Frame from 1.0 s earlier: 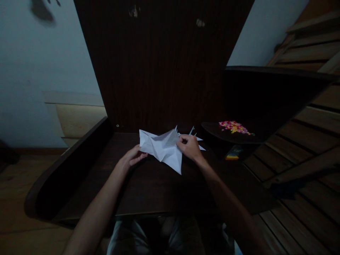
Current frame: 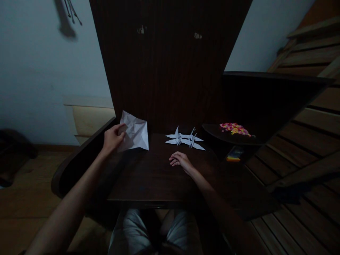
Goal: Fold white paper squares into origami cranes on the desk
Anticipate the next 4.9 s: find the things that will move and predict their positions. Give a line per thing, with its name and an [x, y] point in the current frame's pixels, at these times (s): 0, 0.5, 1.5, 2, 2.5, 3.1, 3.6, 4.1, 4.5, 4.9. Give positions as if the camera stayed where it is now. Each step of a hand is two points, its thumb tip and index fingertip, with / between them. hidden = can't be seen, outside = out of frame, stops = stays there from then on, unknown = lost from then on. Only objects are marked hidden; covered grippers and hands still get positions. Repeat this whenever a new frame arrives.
white creased origami paper: [134, 133] [134, 141] [130, 143] stops
white origami crane paper: [178, 142] [178, 142] [178, 142] [178, 142] [176, 140] [175, 141] [172, 144] [167, 146] stops
left hand: [126, 133]/[127, 125] [136, 153]/[150, 142] [139, 144]/[133, 136] unknown
right hand: [171, 154]/[172, 157] [170, 159]/[171, 161] [170, 159]/[171, 163] [169, 161]/[171, 163] [180, 147]/[178, 140] [181, 144]/[178, 142] [181, 144]/[177, 141] [176, 148]/[172, 143] [175, 148]/[172, 144] [176, 146]/[175, 143]

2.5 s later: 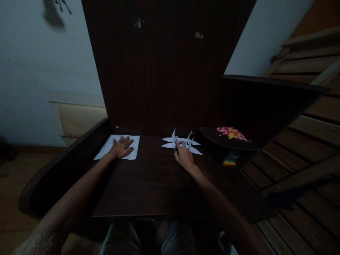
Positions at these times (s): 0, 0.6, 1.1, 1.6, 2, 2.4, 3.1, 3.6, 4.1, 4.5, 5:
white origami crane paper: [174, 145] [173, 147] [170, 152] [165, 153] [165, 152] [163, 151] [164, 151] [164, 151] [164, 150] [161, 148] [163, 151]
left hand: [133, 147]/[133, 140] [136, 146]/[133, 139] [151, 144]/[152, 137] [165, 158]/[160, 143] [163, 156]/[160, 143] [162, 154]/[158, 142] [162, 157]/[164, 151] [158, 153]/[160, 146] [161, 151]/[160, 149] [153, 146]/[151, 145] [156, 148]/[149, 144]
right hand: [177, 152]/[175, 144] [178, 149]/[174, 147] [179, 149]/[174, 146] [173, 154]/[169, 148] [172, 154]/[169, 149] [173, 151]/[172, 148] [167, 153]/[168, 153] [168, 154]/[168, 154] [168, 157]/[164, 155] [167, 155]/[166, 153] [168, 154]/[168, 153]

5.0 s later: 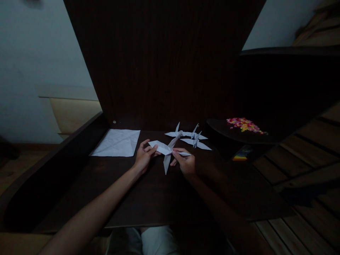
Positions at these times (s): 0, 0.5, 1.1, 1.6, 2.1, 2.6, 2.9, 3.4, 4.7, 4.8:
white origami crane paper: [168, 152] [170, 153] [165, 154] [167, 149] [168, 148] [165, 151] [164, 152] [163, 152] [159, 150] [159, 150]
left hand: [158, 145]/[151, 140] [165, 151]/[164, 148] [161, 152]/[163, 153] [158, 151]/[161, 148] [152, 154]/[159, 145] [160, 157]/[159, 149] [161, 157]/[159, 149] [158, 153]/[156, 145] [162, 158]/[156, 151] [160, 158]/[156, 151]
right hand: [173, 152]/[173, 151] [172, 153]/[172, 149] [173, 145]/[173, 142] [174, 144]/[174, 142] [174, 149]/[175, 145] [169, 152]/[172, 141] [167, 153]/[170, 143] [169, 153]/[168, 148] [167, 157]/[164, 156] [166, 158]/[163, 156]

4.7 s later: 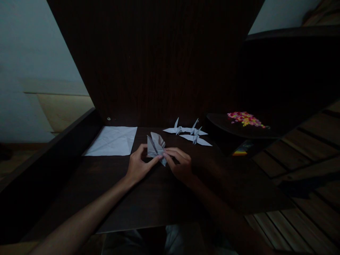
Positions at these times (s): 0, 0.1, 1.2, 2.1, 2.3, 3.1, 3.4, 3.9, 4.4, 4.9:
white origami crane paper: [157, 148] [157, 148] [155, 150] [165, 149] [167, 146] [160, 151] [158, 153] [159, 148] stops
left hand: [160, 157]/[154, 150] [159, 157]/[153, 150] [146, 145]/[145, 144] [151, 160]/[159, 155] [152, 164]/[162, 148] [153, 152]/[153, 147] [152, 150]/[151, 148] [155, 149]/[154, 144] [155, 149]/[154, 148] [157, 152]/[154, 147]
right hand: [166, 156]/[162, 155] [165, 156]/[161, 155] [169, 151]/[167, 150] [176, 145]/[172, 150] [177, 145]/[174, 147] [167, 154]/[166, 148] [166, 157]/[159, 152] [170, 151]/[169, 144] [165, 152]/[166, 146] [167, 152]/[167, 149]

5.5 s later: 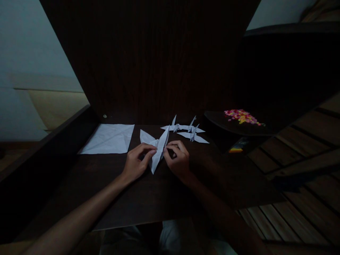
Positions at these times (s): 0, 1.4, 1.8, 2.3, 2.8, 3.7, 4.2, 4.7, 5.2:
white origami crane paper: [157, 148] [162, 140] [162, 139] [158, 166] [157, 177] [161, 181] stops
left hand: [154, 152]/[155, 150] [146, 141]/[145, 141] [142, 136]/[139, 135] [142, 150]/[137, 146] [144, 161]/[148, 159] [157, 199]/[154, 159] [157, 203]/[157, 161] [156, 188]/[156, 158] [134, 158]/[142, 154]
right hand: [166, 150]/[164, 149] [181, 135]/[177, 135] [186, 124]/[182, 126] [174, 146]/[174, 148] [162, 168]/[159, 157] [160, 188]/[160, 157] [162, 190]/[160, 159] [181, 200]/[170, 170] [183, 194]/[172, 185]

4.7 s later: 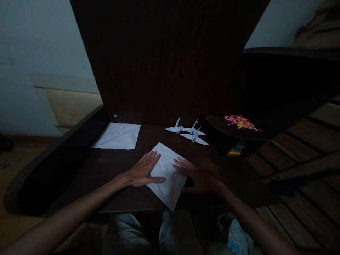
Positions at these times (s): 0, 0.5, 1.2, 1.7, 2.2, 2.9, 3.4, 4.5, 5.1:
white origami crane paper: [165, 175] [163, 174] [164, 143] [132, 135] [122, 136] [120, 137] stops
white origami crane: [178, 129] [178, 129] [178, 129] [178, 129] [178, 129] [178, 129] [177, 129] [161, 138] [161, 140]
left hand: [160, 181]/[160, 155] [142, 153]/[148, 151] [124, 139]/[138, 142] [116, 133]/[113, 131] [112, 129]/[111, 126] [132, 137]/[125, 129] [134, 138]/[126, 129] [161, 143]/[157, 130] [159, 144]/[156, 132]
right hand: [182, 193]/[173, 166] [184, 188]/[174, 179] [187, 142]/[184, 145] [174, 153]/[173, 152] [173, 155]/[172, 155] [175, 150]/[173, 150] [182, 130]/[180, 126] [170, 140]/[169, 137] [168, 138]/[168, 139]

